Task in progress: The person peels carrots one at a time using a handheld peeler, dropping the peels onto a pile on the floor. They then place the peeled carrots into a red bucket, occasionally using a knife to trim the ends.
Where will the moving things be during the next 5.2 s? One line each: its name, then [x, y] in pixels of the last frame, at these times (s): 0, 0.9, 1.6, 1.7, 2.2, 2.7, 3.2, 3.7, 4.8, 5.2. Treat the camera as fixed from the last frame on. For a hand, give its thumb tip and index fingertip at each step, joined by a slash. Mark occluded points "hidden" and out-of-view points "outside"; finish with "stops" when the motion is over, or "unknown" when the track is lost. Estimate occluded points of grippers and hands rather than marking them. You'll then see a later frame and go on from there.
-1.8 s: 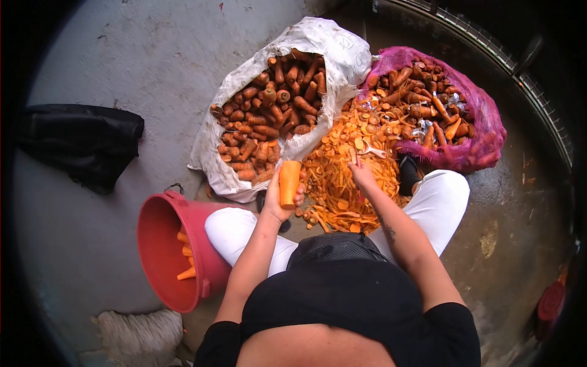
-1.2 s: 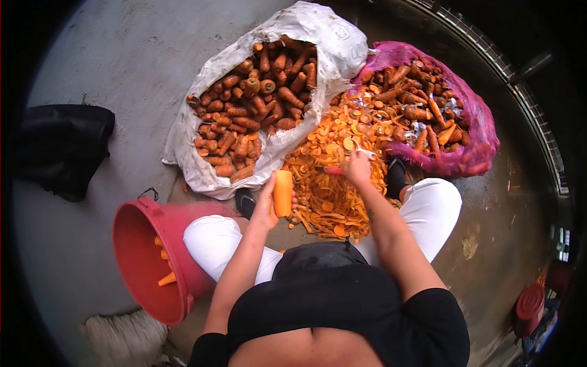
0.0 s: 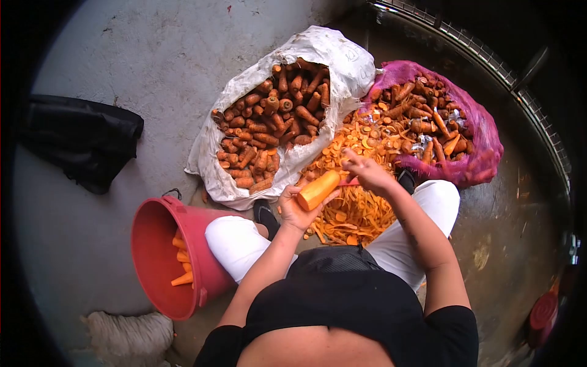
peeled carrot: [318, 190] [317, 195] [324, 207] [324, 207] [324, 201] [323, 209] [321, 210] [321, 204] [313, 208] [315, 213]
white handheld peeler: [349, 168] [336, 169] [338, 202] [338, 202] [351, 151] [335, 200] [334, 202] [333, 191] [325, 205] [325, 210]
left hand: [296, 187]/[311, 175] [310, 176]/[323, 183] [319, 184]/[332, 186] [320, 183]/[333, 185] [317, 183]/[336, 189] [320, 183]/[333, 185] [317, 183]/[331, 184] [318, 180]/[330, 183] [305, 190]/[318, 191] [309, 190]/[322, 192]
right hand: [343, 163]/[343, 156] [336, 166]/[336, 173] [330, 183]/[340, 190] [330, 185]/[338, 189] [355, 144]/[361, 154] [330, 182]/[339, 189] [329, 185]/[338, 192] [326, 176]/[333, 181] [324, 186]/[332, 191] [319, 193]/[327, 196]

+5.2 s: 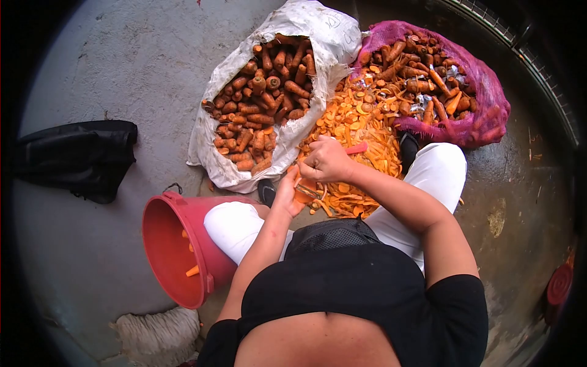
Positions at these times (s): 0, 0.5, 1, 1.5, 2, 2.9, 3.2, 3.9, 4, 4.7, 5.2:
peeled carrot: [305, 188] [300, 182] [306, 189] [297, 176] [307, 185] [302, 187] [305, 181] [281, 177] [284, 179] [296, 188] [299, 187]
white handheld peeler: [307, 184] [349, 117] [308, 174] [320, 141] [326, 128] [302, 179] [355, 119] [307, 138] [317, 136] [294, 185] [293, 165]
left hand: [296, 165]/[311, 165] [292, 167]/[308, 170] [295, 162]/[310, 164] [288, 164]/[307, 164] [298, 167]/[313, 172] [291, 161]/[306, 161] [295, 165]/[319, 169] [271, 162]/[300, 157] [273, 164]/[300, 162] [284, 164]/[302, 168] [285, 166]/[299, 165]
right hand: [302, 167]/[312, 168] [348, 105]/[356, 118] [303, 154]/[314, 157] [325, 125]/[330, 137] [330, 112]/[340, 116] [296, 161]/[305, 164] [356, 103]/[365, 117] [312, 131]/[316, 137] [316, 119]/[329, 140] [289, 168]/[302, 171] [294, 151]/[306, 154]

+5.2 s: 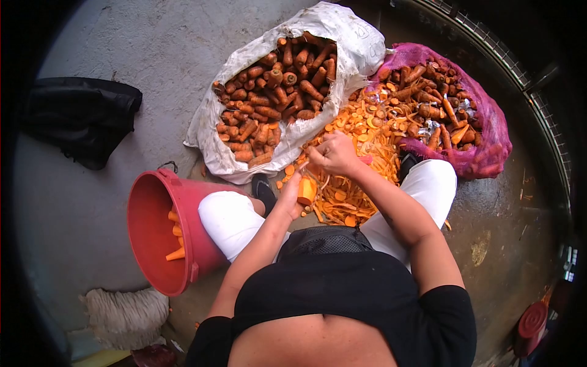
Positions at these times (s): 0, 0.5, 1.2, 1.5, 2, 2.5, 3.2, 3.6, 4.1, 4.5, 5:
peeled carrot: [306, 188] [306, 184] [308, 192] [316, 185] [309, 190] [286, 181] [140, 204] hidden hidden hidden hidden
white handheld peeler: [306, 165] [333, 146] [310, 186] [328, 150] [314, 169] [356, 132] [343, 146] [336, 151] [323, 136] [290, 116] [288, 118]
left hand: [296, 164]/[309, 166] [300, 168]/[318, 171] [304, 164]/[320, 168] [312, 166]/[325, 175] [304, 167]/[317, 174] [276, 166]/[308, 170] [131, 196]/[132, 193] [169, 156]/[159, 149] [254, 143]/[252, 129] [254, 136]/[251, 127] [260, 139]/[258, 129]
right hand: [311, 151]/[321, 157] [338, 129]/[346, 140] [314, 167]/[324, 175] [337, 132]/[341, 143] [319, 152]/[326, 157] [355, 126]/[359, 133] [348, 153]/[356, 153] [342, 156]/[349, 156] [327, 137]/[334, 138] [291, 114]/[293, 111] [293, 115]/[291, 112]

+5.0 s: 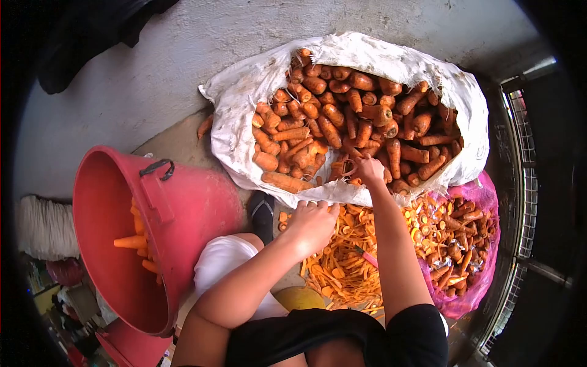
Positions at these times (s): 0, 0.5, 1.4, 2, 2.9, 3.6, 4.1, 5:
white handheld peeler: [350, 167] [396, 209] [394, 255] [383, 256] [379, 268] [382, 271] [372, 268] [375, 274]
unpeeled carrot: [351, 150] [365, 212] [352, 248] [325, 199] [326, 160] stops
red bucket: [154, 236] [154, 236] [154, 236] [154, 236] [154, 236] [142, 238] [145, 226] [130, 190]
left hand: [331, 229]/[334, 204] [352, 230]/[378, 186] [380, 266]/[382, 279] [345, 220]/[352, 221] [166, 330]/[139, 325] [174, 333]/[159, 328] [135, 334]/[122, 333] [76, 265]/[71, 261]
right hand: [358, 169]/[358, 163] [390, 218]/[383, 216] [392, 259]/[395, 258] [377, 271]/[389, 262] [378, 277]/[383, 274] [381, 280]/[386, 280] [370, 277]/[376, 275] [369, 284]/[375, 281]

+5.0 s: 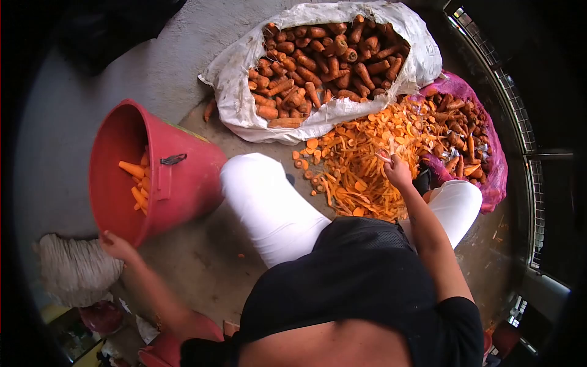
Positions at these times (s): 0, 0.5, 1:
white handheld peeler: [387, 154] [385, 166] [388, 158]
left hand: [105, 232]/[101, 233] [120, 209]/[127, 209] [111, 222]/[113, 221]

